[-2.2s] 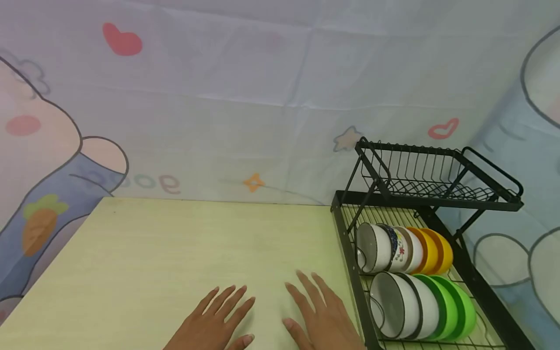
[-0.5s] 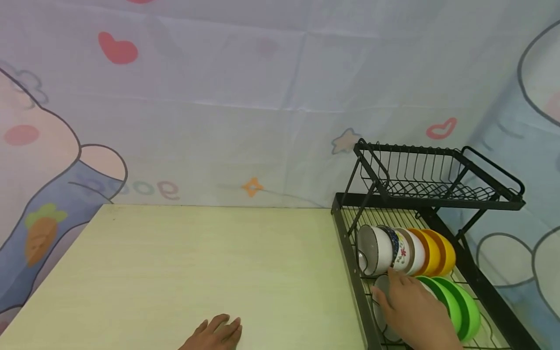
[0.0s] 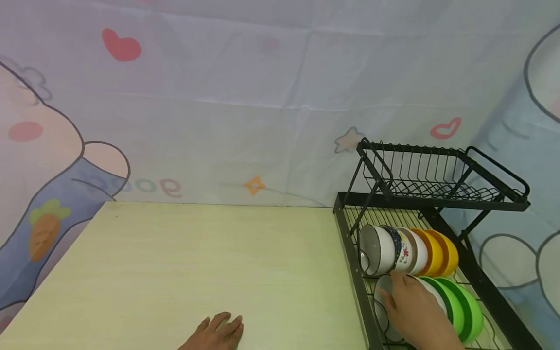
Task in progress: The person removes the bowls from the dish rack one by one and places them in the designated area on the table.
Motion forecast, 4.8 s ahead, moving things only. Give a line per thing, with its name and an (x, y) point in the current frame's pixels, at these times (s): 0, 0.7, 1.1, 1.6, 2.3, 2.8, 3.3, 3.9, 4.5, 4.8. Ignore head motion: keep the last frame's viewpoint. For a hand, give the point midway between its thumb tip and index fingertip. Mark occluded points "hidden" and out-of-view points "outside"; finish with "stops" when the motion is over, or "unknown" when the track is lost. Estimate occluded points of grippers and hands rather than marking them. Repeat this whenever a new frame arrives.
white bowl with dark rim: (388, 308) (388, 307) (388, 309) (386, 311) (387, 309) (385, 299) (377, 291) (348, 301) (322, 308) (307, 319)
right hand: (384, 276) (382, 280) (384, 281) (378, 283) (376, 278) (375, 274) (368, 269) (345, 274) (328, 275) (318, 281)

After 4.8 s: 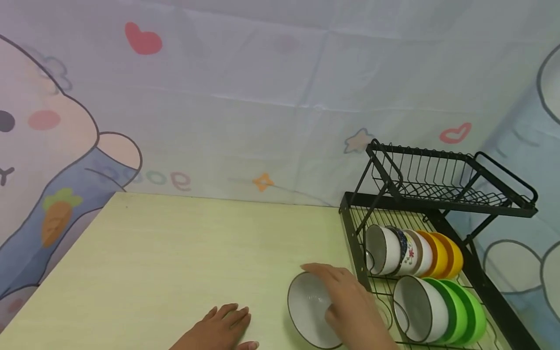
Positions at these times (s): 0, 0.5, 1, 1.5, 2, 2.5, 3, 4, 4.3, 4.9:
white bowl with dark rim: (318, 309) (293, 315) (280, 318) (271, 321) (262, 321) (256, 318) (243, 308) (173, 255) (166, 253) (164, 251)
left hand: (264, 321) (265, 318) (268, 306) (268, 301) (258, 296) (255, 288) (241, 275) (170, 242) (164, 240) (162, 236)
right hand: (324, 277) (309, 281) (298, 282) (290, 283) (279, 286) (275, 285) (268, 284) stops

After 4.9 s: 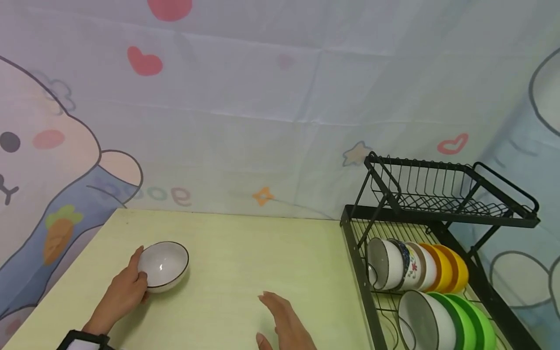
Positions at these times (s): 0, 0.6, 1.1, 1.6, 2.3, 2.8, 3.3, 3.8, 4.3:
left hand: (161, 252) (164, 251) (164, 251) (180, 248) (221, 265) (236, 278) (248, 289) (256, 300) (256, 304)
right hand: (267, 302) (266, 302) (266, 304) (268, 303) (276, 296) (293, 281) (308, 273) (331, 264) (346, 261)

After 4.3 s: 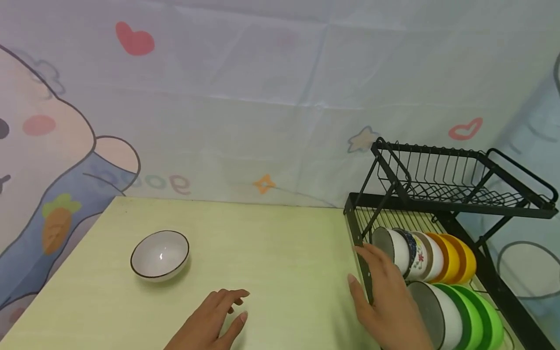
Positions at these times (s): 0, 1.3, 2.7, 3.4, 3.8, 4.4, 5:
white bowl with dark rim: (435, 316) (435, 316) (425, 317) (426, 318) (426, 318) (426, 315) (423, 308)
left hand: (258, 295) (264, 302) (265, 307) stops
right hand: (351, 253) (414, 271) (417, 290) (416, 289) (419, 290) (417, 290) (415, 286)

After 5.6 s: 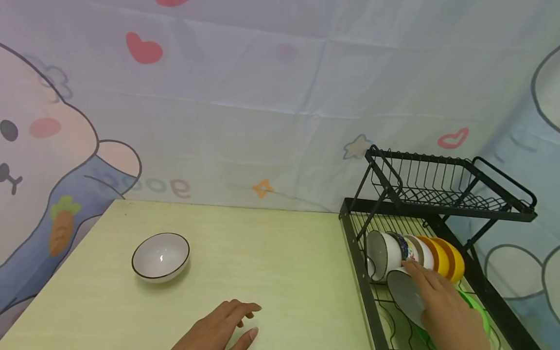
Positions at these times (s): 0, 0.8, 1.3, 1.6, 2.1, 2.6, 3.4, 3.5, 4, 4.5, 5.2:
white bowl with dark rim: (411, 297) (402, 287) (389, 286) (380, 286) (361, 287) (336, 285) (296, 296) (293, 298) (275, 312) (268, 317) (265, 319)
left hand: (269, 308) (267, 302) (266, 298) (264, 295) (260, 282) (260, 281) (264, 282) (265, 283) (266, 285) (267, 285) (258, 285)
right hand: (411, 280) (417, 266) (409, 267) (401, 265) (385, 260) (361, 254) (320, 264) (316, 266) (299, 280) (291, 286) (287, 291)

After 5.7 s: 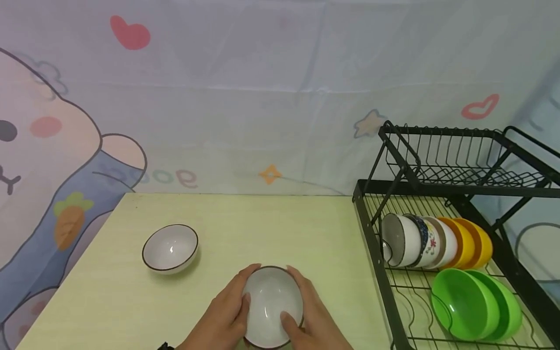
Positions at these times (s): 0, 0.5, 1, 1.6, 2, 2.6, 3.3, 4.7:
white bowl with dark rim: (271, 307) (252, 282) (211, 248) (182, 235) (174, 237) (170, 240) stops
left hand: (266, 272) (246, 254) (207, 231) (178, 227) (169, 228) (165, 231) (166, 233) (169, 228)
right hand: (288, 279) (284, 278) (280, 280) (279, 283) (278, 285) (275, 289) stops

